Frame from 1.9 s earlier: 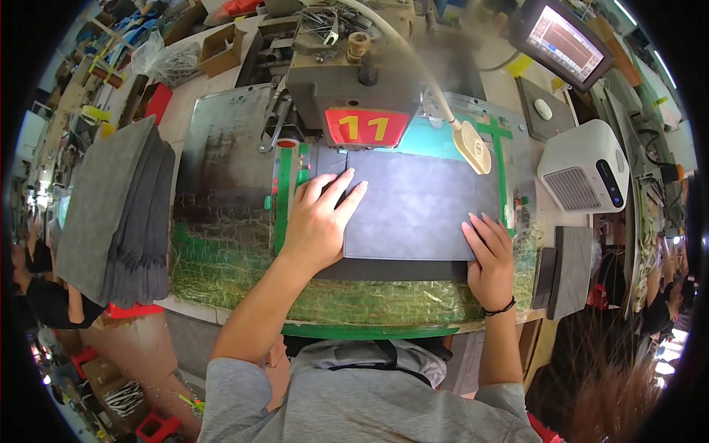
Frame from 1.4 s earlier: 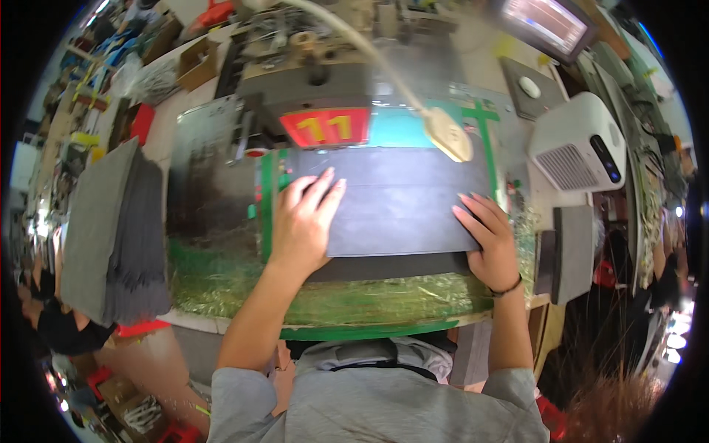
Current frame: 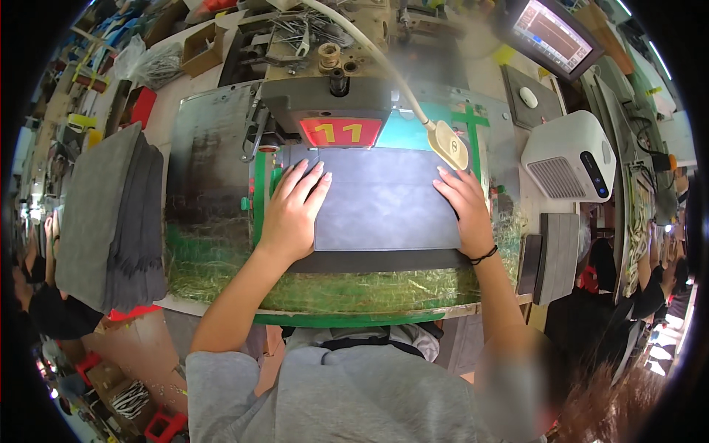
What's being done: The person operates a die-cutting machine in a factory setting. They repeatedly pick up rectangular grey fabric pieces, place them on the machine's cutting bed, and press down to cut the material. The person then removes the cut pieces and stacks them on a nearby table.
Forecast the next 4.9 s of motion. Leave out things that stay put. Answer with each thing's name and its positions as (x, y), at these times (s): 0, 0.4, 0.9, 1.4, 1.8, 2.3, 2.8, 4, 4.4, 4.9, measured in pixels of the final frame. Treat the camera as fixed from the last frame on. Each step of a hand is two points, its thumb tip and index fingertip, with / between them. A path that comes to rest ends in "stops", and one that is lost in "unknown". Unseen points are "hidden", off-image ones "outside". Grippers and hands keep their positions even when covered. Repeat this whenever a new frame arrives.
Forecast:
grey fabric panel with attached pocket piece: (379, 207) (362, 204) (337, 206) (315, 207) (296, 208) (298, 205) (322, 206) (373, 205) (394, 205) (389, 206)
left hand: (308, 206)/(328, 175) (289, 202)/(308, 172) (261, 201)/(283, 175) (241, 202)/(254, 177) (225, 201)/(237, 179) (229, 200)/(240, 177) (250, 199)/(262, 175) (303, 204)/(326, 174) (327, 205)/(347, 174) (324, 206)/(342, 176)
right hand: (450, 201)/(436, 182) (431, 198)/(418, 177) (410, 203)/(393, 179) (382, 205)/(367, 180) (361, 205)/(346, 180) (367, 202)/(352, 180) (393, 202)/(378, 180) (452, 201)/(437, 183) (471, 203)/(455, 183) (468, 202)/(452, 184)

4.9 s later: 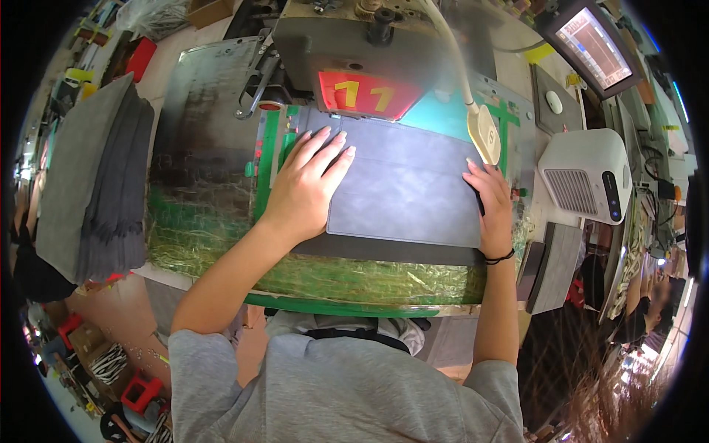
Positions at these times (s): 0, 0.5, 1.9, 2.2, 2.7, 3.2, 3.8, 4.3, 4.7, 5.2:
grey fabric panel with attached pocket piece: (399, 189) (404, 195) (448, 338) stops
large grey fabric panel: (80, 175) (80, 175) (80, 175) (80, 175) (80, 175) (75, 177) (160, 297) (387, 238) (401, 193) (403, 179)
left hand: (325, 179)/(350, 150) (314, 187)/(334, 150) (368, 357)/(375, 346) (369, 346)/(373, 337) (334, 323)/(334, 310) (82, 247)/(76, 236) (293, 405)/(265, 401) (297, 259)/(283, 219) (323, 195)/(310, 156) (326, 175)/(309, 141)
right hand: (479, 197)/(467, 176) (470, 196)/(468, 177) (420, 371)/(423, 370) (427, 364)/(427, 362) (499, 328)/(503, 325) (493, 267)/(492, 259) (389, 318)/(365, 288) (456, 303)/(469, 262) (476, 251)/(490, 224) (481, 228)/(498, 201)

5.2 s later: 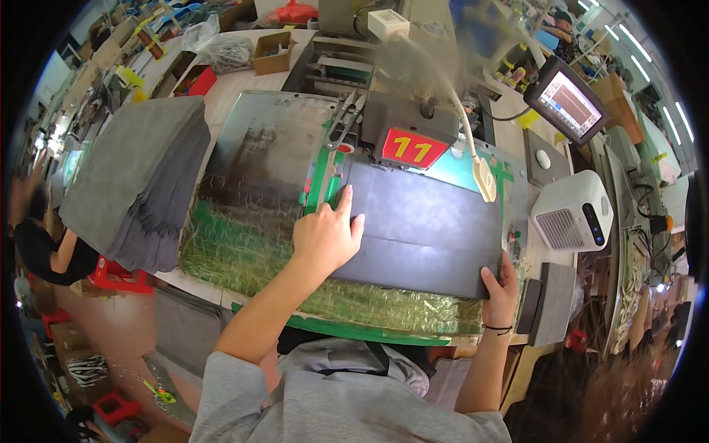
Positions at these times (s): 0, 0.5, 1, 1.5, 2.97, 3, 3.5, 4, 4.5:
large grey fabric panel: (419, 229) (414, 232) (393, 222) (396, 219) (416, 231) (415, 231) (413, 230) (423, 236) (421, 236)
small grey fabric rectangle: (555, 302) (555, 302) (555, 302) (555, 300) (428, 226) (427, 226) (422, 224) (431, 230) (427, 228)
left hand: (359, 218)/(346, 190) (351, 211)/(338, 183) (334, 195)/(326, 170) (331, 190)/(329, 168) (361, 225)/(381, 208) (360, 225)/(380, 207) (355, 223)/(377, 204) (362, 227)/(372, 201) (354, 221)/(376, 200)
right hand: (484, 270)/(498, 248) (474, 261)/(485, 242) (520, 276)/(524, 272) (529, 310)/(538, 308) (470, 281)/(461, 253) (470, 280)/(460, 252) (470, 279)/(459, 250) (479, 261)/(463, 228) (479, 250)/(466, 223)

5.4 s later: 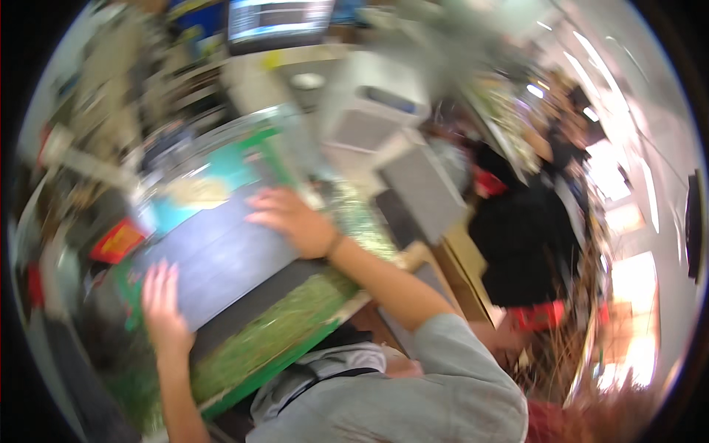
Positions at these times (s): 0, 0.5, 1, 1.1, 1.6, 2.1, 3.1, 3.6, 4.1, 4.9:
large grey fabric panel: (225, 264) (205, 277) (187, 290) (195, 286) (179, 296) (165, 294) (187, 270) (200, 276) (216, 270) (230, 255)
small grey fabric rectangle: (222, 253) (194, 264) (175, 278) (187, 274) (175, 282) (158, 280) (181, 256) (194, 263) (215, 260) (232, 243)
left hand: (175, 300)/(170, 268) (164, 311)/(142, 279) (147, 317)/(135, 289) (146, 318)/(138, 291) (142, 322)/(137, 293) (141, 330)/(127, 297) (167, 307)/(148, 275) (161, 303)/(157, 277) (166, 311)/(166, 274) (185, 293)/(184, 258)
right hand: (278, 232)/(254, 218) (244, 252)/(224, 234) (228, 261)/(210, 244) (229, 261)/(210, 244) (229, 255)/(206, 243) (214, 258)/(187, 242) (230, 241)/(214, 218) (251, 237)/(232, 220) (276, 227)/(248, 220) (288, 221)/(270, 205)

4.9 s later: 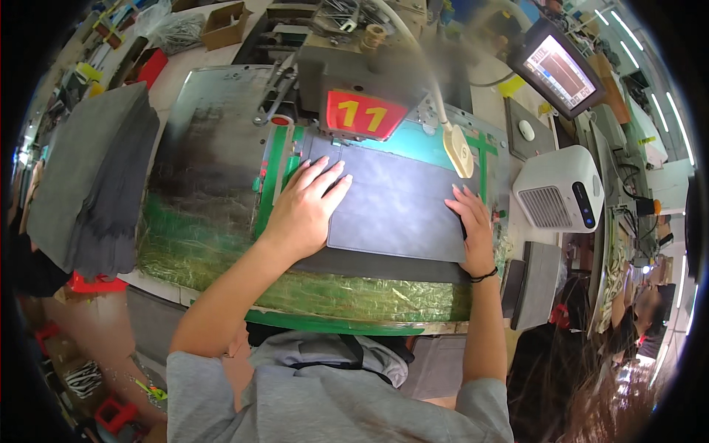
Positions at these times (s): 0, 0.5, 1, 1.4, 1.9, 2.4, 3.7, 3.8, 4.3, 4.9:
large grey fabric panel: (388, 210) (377, 208) (380, 215) (385, 209) (416, 332) (468, 387) (458, 371) (459, 374) (464, 386) (464, 386)
small grey fabric rectangle: (399, 203) (387, 201) (392, 198) (390, 191) (422, 320) (479, 387) (468, 373) (469, 375) (472, 387) (472, 387)
left hand: (319, 204)/(347, 176) (303, 198)/(330, 175) (299, 218)/(315, 202) (318, 243)/(308, 232) (327, 352)/(320, 343) (373, 369)/(376, 362) (371, 358)/(367, 351) (370, 360)/(367, 352) (372, 352)/(363, 345) (366, 328)/(355, 322)
right hand: (451, 225)/(448, 202) (442, 220)/(436, 199) (468, 289)/(468, 286) (464, 322)/(462, 317) (436, 364)/(447, 330) (393, 405)/(400, 403) (403, 383)/(394, 389) (404, 384)/(395, 389) (421, 365)/(412, 361) (367, 247)/(370, 238)

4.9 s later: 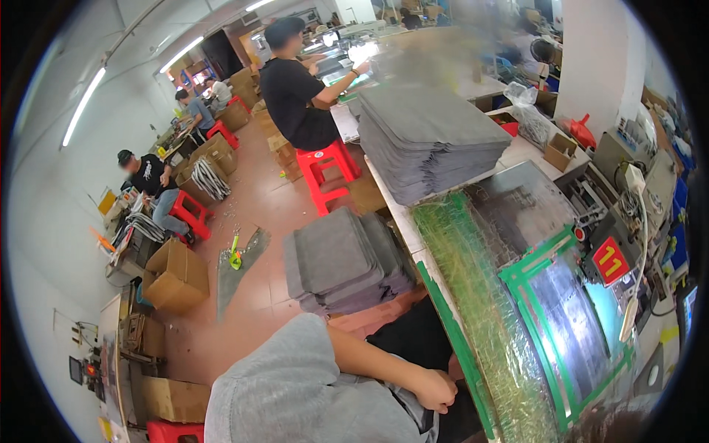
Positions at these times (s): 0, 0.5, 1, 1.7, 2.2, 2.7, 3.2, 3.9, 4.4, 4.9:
large grey fabric panel: (430, 115) (430, 115) (430, 115) (430, 115) (430, 115) (430, 115) (430, 115) (430, 119) (457, 93) (475, 307)
left hand: (441, 413)/(438, 404) (440, 415)/(436, 407) (464, 393)/(481, 391) (445, 396)/(455, 404) (419, 402)/(424, 403) (405, 369)/(416, 370) (399, 368)/(411, 369) (391, 137)/(399, 123) (435, 91)/(422, 86) (503, 373)/(509, 364)
right hand: (492, 380)/(498, 379) (492, 384)/(498, 386) (484, 418)/(489, 421) outside (431, 435)/(431, 435) (463, 411)/(478, 414) (428, 418)/(434, 403) (495, 387)/(503, 379) (496, 400)/(501, 388) (513, 383)/(509, 358)

